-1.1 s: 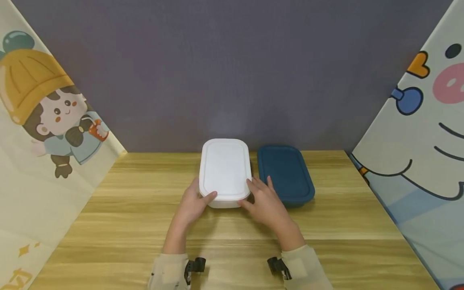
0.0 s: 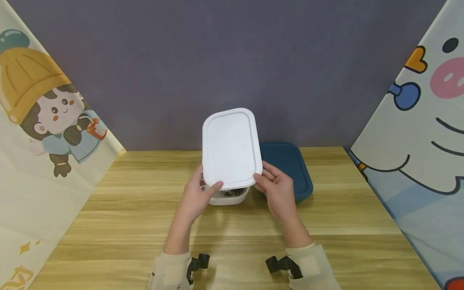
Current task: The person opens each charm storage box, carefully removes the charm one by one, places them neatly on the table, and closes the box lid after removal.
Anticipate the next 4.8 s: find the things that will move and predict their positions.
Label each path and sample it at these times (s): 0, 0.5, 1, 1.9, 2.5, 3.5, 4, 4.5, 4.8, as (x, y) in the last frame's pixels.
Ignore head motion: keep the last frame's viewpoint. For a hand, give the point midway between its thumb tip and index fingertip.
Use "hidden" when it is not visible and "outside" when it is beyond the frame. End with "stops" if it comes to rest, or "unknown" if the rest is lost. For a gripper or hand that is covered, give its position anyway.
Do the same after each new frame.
white box lid: (231, 149) (222, 136) (223, 139) (206, 142) (173, 172) (151, 201) (137, 192) (127, 189) (125, 189)
left hand: (216, 172) (234, 166) (226, 162) (181, 162) (157, 193) (132, 225) (114, 217) (106, 222) (104, 220)
right hand: (260, 167) (249, 170) (228, 178) (231, 176) (192, 198) (170, 229) (148, 221) (139, 219) unknown

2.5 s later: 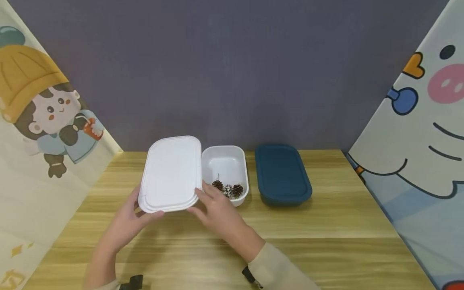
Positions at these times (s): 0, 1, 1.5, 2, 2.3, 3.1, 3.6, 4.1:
white box lid: (172, 174) (149, 203) (134, 194) (124, 191) stops
left hand: (156, 195) (129, 227) (110, 219) (102, 225) (100, 222) (99, 224) (127, 239) (192, 195)
right hand: (191, 200) (168, 231) (145, 223) (137, 221) unknown

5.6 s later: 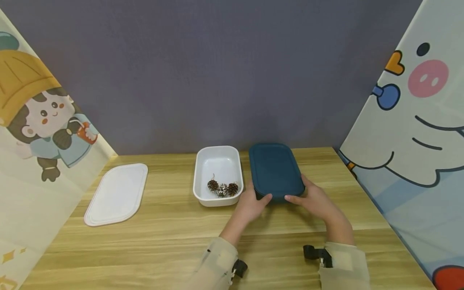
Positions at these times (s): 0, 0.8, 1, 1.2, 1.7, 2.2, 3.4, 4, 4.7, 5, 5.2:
dark blue box lid: (276, 171) (278, 171) (278, 171) (278, 170) (279, 167) (278, 153) (243, 143) (235, 143) (184, 157) (170, 166) (164, 175)
left hand: (263, 186) (266, 186) (266, 186) (266, 185) (266, 180) (260, 173) (230, 160) (218, 162) (170, 182) (154, 191) (146, 198)

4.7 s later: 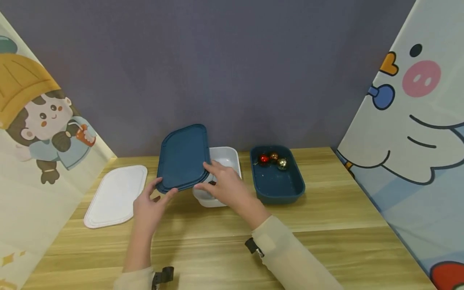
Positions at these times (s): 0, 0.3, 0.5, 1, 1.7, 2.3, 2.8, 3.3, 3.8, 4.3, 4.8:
dark blue box lid: (183, 158) (170, 167) (163, 175) (163, 187) (165, 193) (164, 192) (163, 189) stops
left hand: (169, 183) (153, 192) (146, 199) (145, 208) (149, 216) (148, 218) (146, 213) (147, 214) (148, 213) (148, 213) (181, 196)
right hand: (200, 176) (184, 184) (177, 192) (178, 205) (181, 211) (181, 215) (177, 213) (177, 216) (177, 215) (178, 227) (186, 206)

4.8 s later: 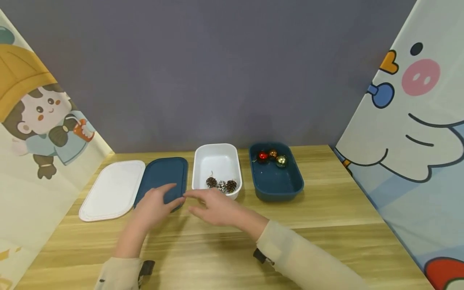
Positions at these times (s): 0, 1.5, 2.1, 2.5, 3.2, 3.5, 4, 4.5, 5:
brown pine cone charm: (212, 182) (211, 181) (211, 179) (213, 169) (215, 178) (219, 189) (219, 212) (213, 226) (210, 227)
left hand: (180, 193) (202, 186) stops
right hand: (185, 202) (208, 183) (209, 182) (208, 172) (214, 180) (218, 191) (219, 216) (214, 226) (212, 229)

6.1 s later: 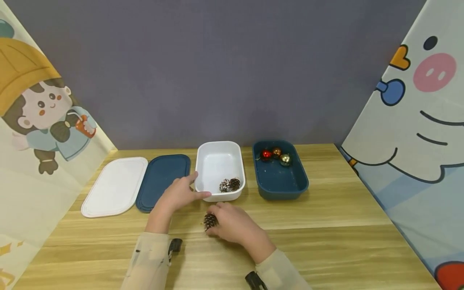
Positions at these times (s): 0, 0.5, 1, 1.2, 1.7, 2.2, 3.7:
white-tipped pine cone charm: (225, 185) (225, 185) (225, 185) (225, 185) (225, 185) (225, 184) (220, 175)
right hand: (207, 226) (211, 218) (219, 182) (220, 174) (221, 181) (224, 187) (219, 178)

